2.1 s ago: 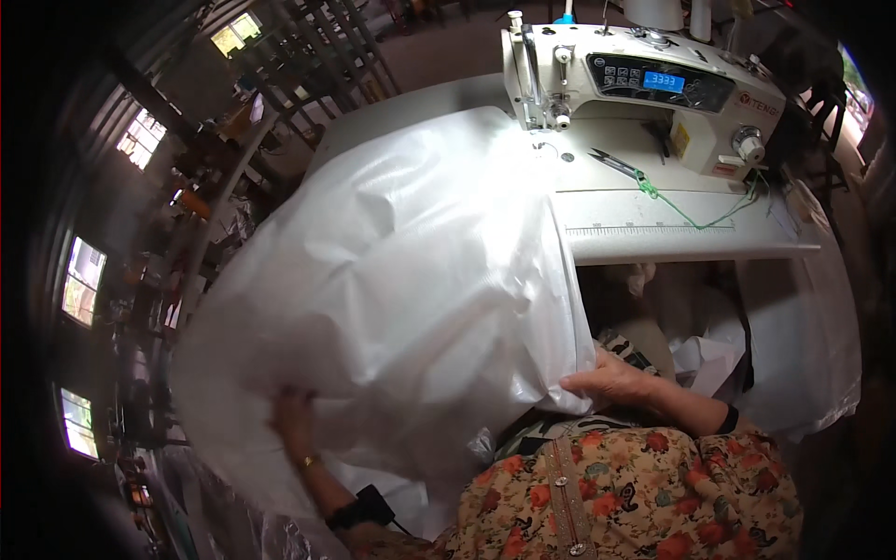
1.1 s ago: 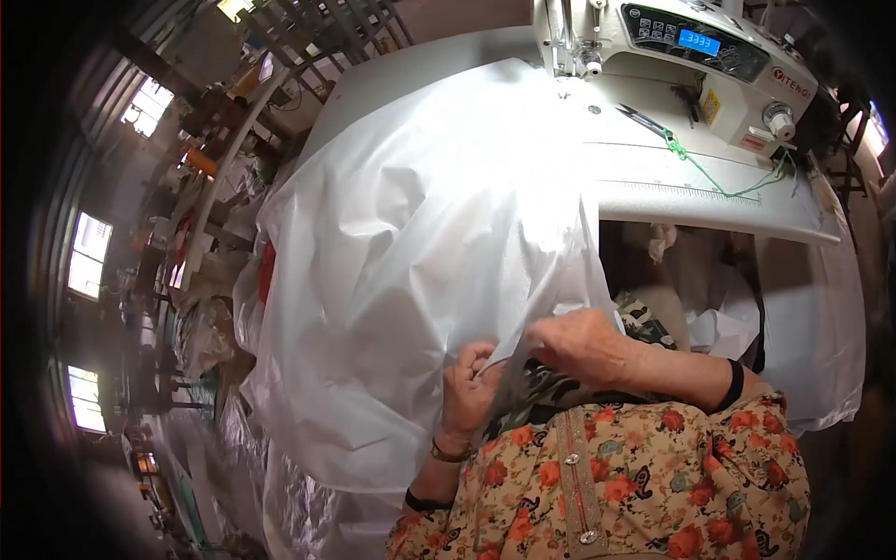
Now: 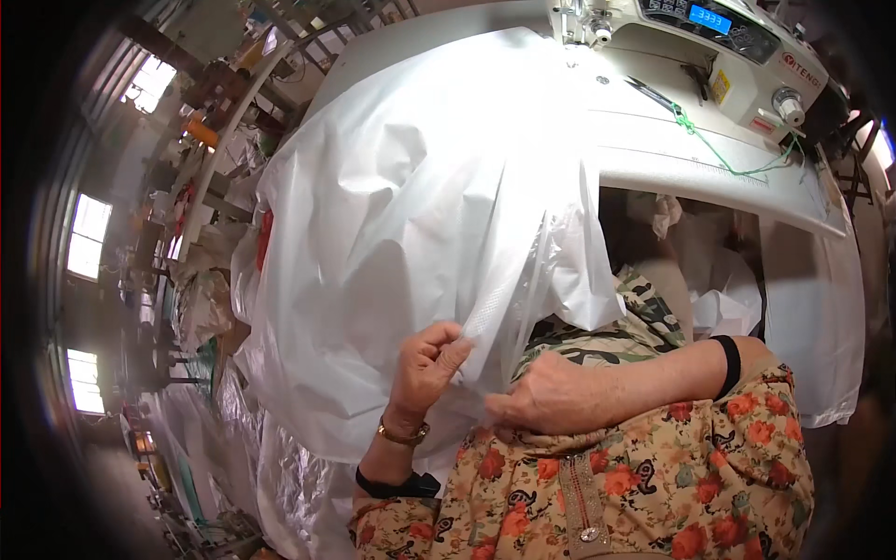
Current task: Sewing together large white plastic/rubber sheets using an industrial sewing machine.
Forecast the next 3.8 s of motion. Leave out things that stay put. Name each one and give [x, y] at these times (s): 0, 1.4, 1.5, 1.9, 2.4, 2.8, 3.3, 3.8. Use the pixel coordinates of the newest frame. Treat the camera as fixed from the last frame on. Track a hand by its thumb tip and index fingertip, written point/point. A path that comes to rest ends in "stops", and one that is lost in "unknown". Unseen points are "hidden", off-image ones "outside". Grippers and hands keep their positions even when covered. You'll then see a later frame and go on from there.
large white plastic sheet: [420, 238] [424, 251] [420, 253] [419, 252] [398, 223] [406, 222] [414, 237] [422, 227]
left hand: [467, 342]/[469, 342] [520, 353]/[524, 349] [534, 360]/[540, 352] [529, 359]/[531, 362] [442, 320]/[444, 319] [524, 371]/[521, 366] [584, 372]/[583, 367] [593, 367]/[588, 363]
right hand: [507, 419]/[513, 403] [566, 363]/[582, 354] [546, 380]/[562, 370] [536, 419]/[542, 405] [404, 354]/[384, 346] [509, 303]/[496, 290] [578, 89]/[580, 88] [582, 144]/[584, 144]

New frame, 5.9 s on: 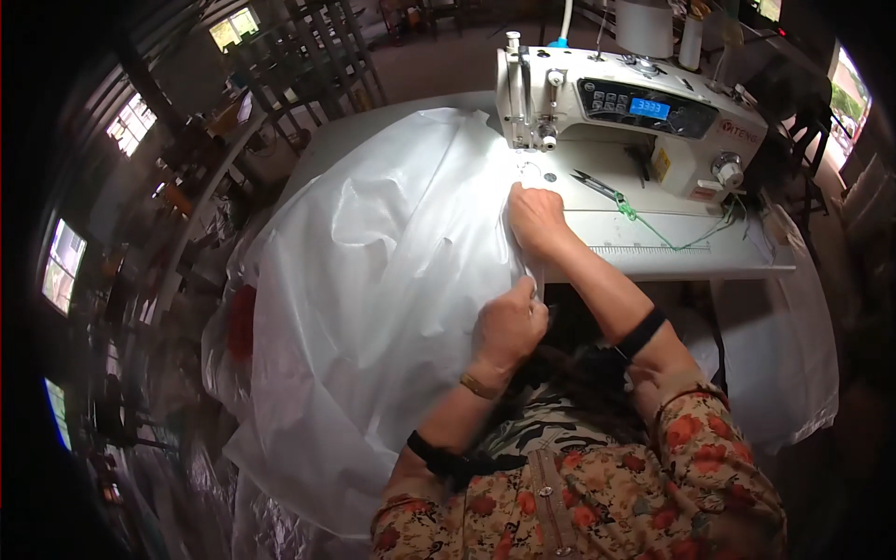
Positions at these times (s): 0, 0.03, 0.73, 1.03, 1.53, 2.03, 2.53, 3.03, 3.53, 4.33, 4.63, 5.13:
large white plastic sheet: [381, 301] [383, 301] [371, 319] [375, 318] [364, 310] [366, 288] [369, 267] [369, 264] [379, 260] [371, 261] [378, 270] [374, 277]
left hand: [535, 299]/[528, 296] [537, 301]/[530, 297] [544, 304]/[531, 279] [550, 299]/[532, 261] [508, 189]/[509, 180] [495, 177]/[483, 167] [492, 173]/[481, 158] [503, 175]/[502, 173] [531, 201]/[515, 199] [497, 197]/[490, 193] [515, 215]/[504, 206] [521, 209]/[495, 170]
right hand: [518, 208]/[522, 204] [521, 210]/[525, 204] [542, 224]/[545, 220] [540, 221]/[541, 210] [541, 223]/[543, 223] [546, 236]/[544, 216] [542, 238]/[541, 216] [537, 240]/[537, 217] [530, 241]/[532, 220] [497, 236]/[499, 235] [521, 263]/[522, 253] [534, 274]/[535, 265]

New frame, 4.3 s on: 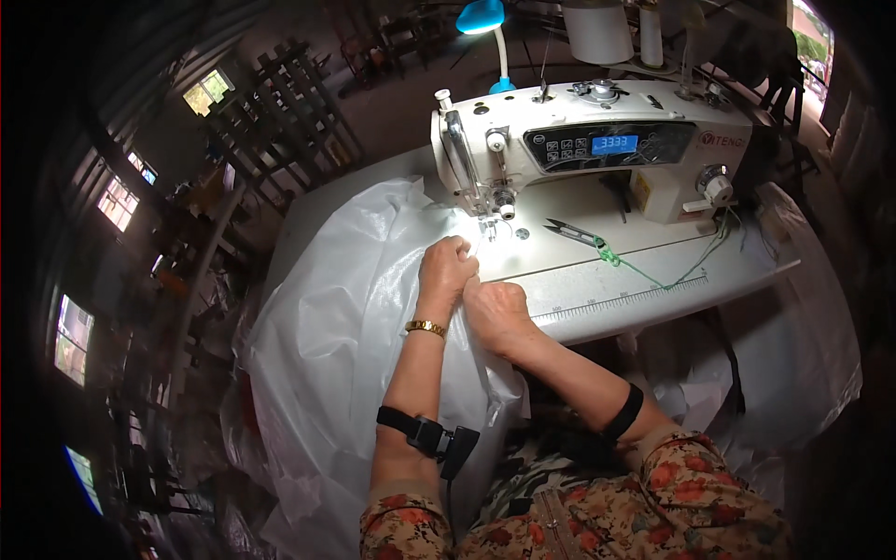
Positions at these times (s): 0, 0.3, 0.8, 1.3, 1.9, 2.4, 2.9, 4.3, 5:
large white plastic sheet: [357, 350] [365, 359] [362, 368] [369, 362] [372, 358] [372, 362] [367, 357] [367, 358] [372, 366]
left hand: [472, 259]/[465, 256] [492, 278]/[480, 270] [498, 269]/[465, 232] [518, 282]/[488, 252] [520, 288]/[490, 254] [521, 285]/[494, 252] [508, 287]/[487, 251] [502, 275]/[489, 250] [506, 271]/[498, 264]
right hand: [478, 305]/[480, 302] [505, 331]/[506, 319] [519, 340]/[520, 330] [531, 351]/[534, 347] [535, 360]/[535, 349] [534, 356]/[527, 338] [520, 363]/[519, 353] [511, 357]/[512, 348] [514, 347]/[514, 339]

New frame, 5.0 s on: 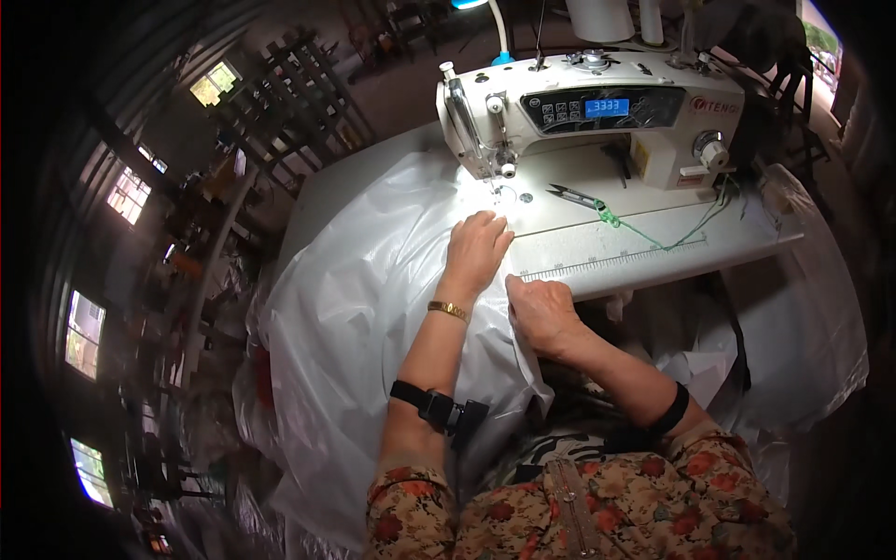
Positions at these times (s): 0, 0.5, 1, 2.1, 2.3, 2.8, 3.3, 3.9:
left hand: [510, 234]/[503, 227] [503, 227]/[498, 217] [503, 247]/[498, 231] [475, 238]/[473, 225] [475, 234]/[475, 222] [473, 227]/[474, 213] [540, 412]/[543, 397] [470, 389]/[468, 380]
right hand: [518, 307]/[519, 299] [512, 297]/[512, 291] [513, 287]/[515, 282] [499, 259]/[499, 265] [509, 256]/[507, 258] [504, 242]/[504, 242] [512, 242]/[508, 243] [503, 242]/[502, 247]

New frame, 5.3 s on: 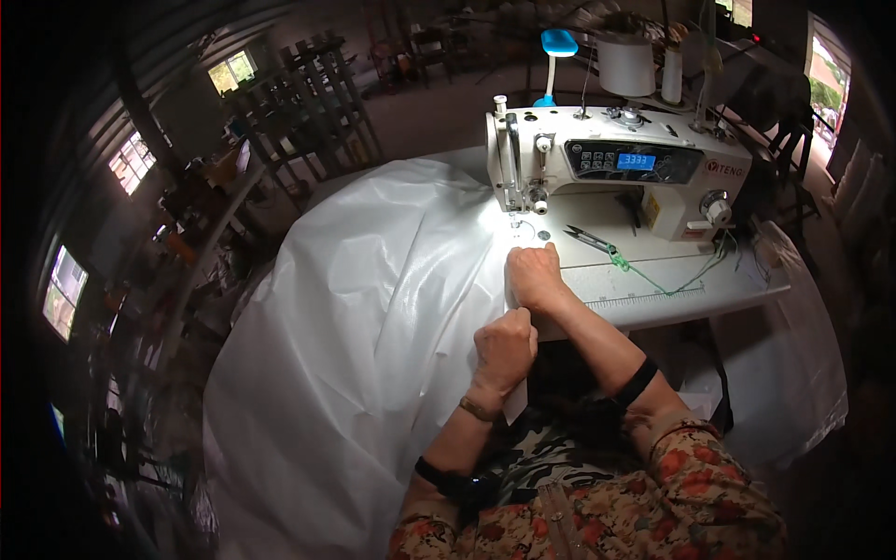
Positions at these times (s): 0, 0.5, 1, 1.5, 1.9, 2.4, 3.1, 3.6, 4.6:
large white plastic sheet: [357, 343] [370, 340] [365, 370] [373, 380] [382, 381] [393, 369] [394, 374] [386, 376] [387, 383]
left hand: [530, 324]/[523, 327] [533, 324]/[526, 317] [456, 442]/[450, 427] [507, 472]/[501, 457] [479, 436]/[485, 429] [484, 430]/[480, 430] [514, 439]/[504, 428] [460, 431]/[457, 422] [507, 438]/[508, 443]
right hand: [516, 269]/[518, 270] [523, 265]/[527, 256] [536, 406]/[544, 384] [580, 423]/[590, 436] [506, 458]/[502, 460] [517, 454]/[518, 456] [541, 448]/[544, 441] [539, 461]/[546, 456] [601, 399]/[618, 377]

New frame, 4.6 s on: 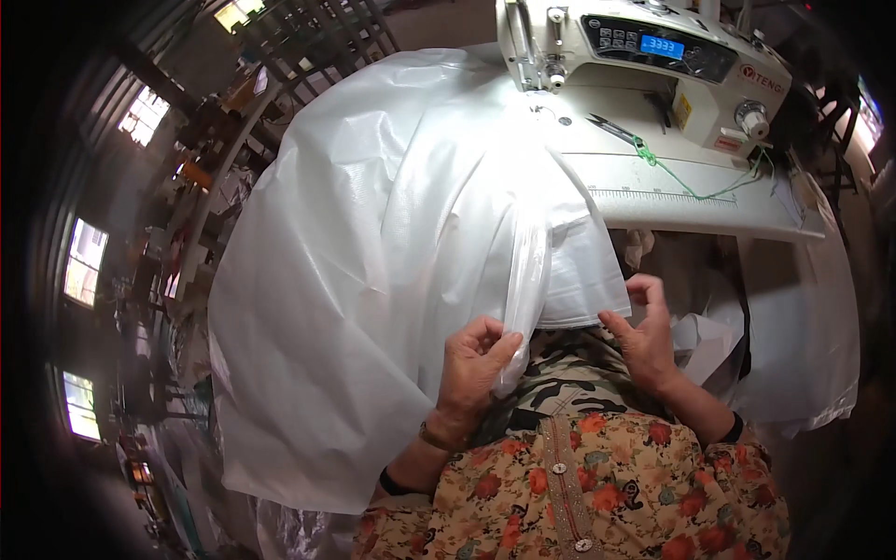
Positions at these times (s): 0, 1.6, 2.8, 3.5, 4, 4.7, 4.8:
large white plastic sheet: [385, 263] [386, 259] [372, 266] [372, 250] [375, 265] stops
left hand: [511, 332]/[513, 338] [535, 340]/[526, 349] [508, 301]/[515, 307] [528, 327]/[520, 328] [580, 310]/[574, 326] [604, 310]/[591, 325] [606, 311]/[593, 325]
right hand: [618, 299]/[638, 277] [611, 304]/[635, 277] [557, 300]/[554, 279] [482, 315]/[475, 303] [534, 162]/[556, 161] [549, 141]/[558, 139] [550, 144]/[561, 143]

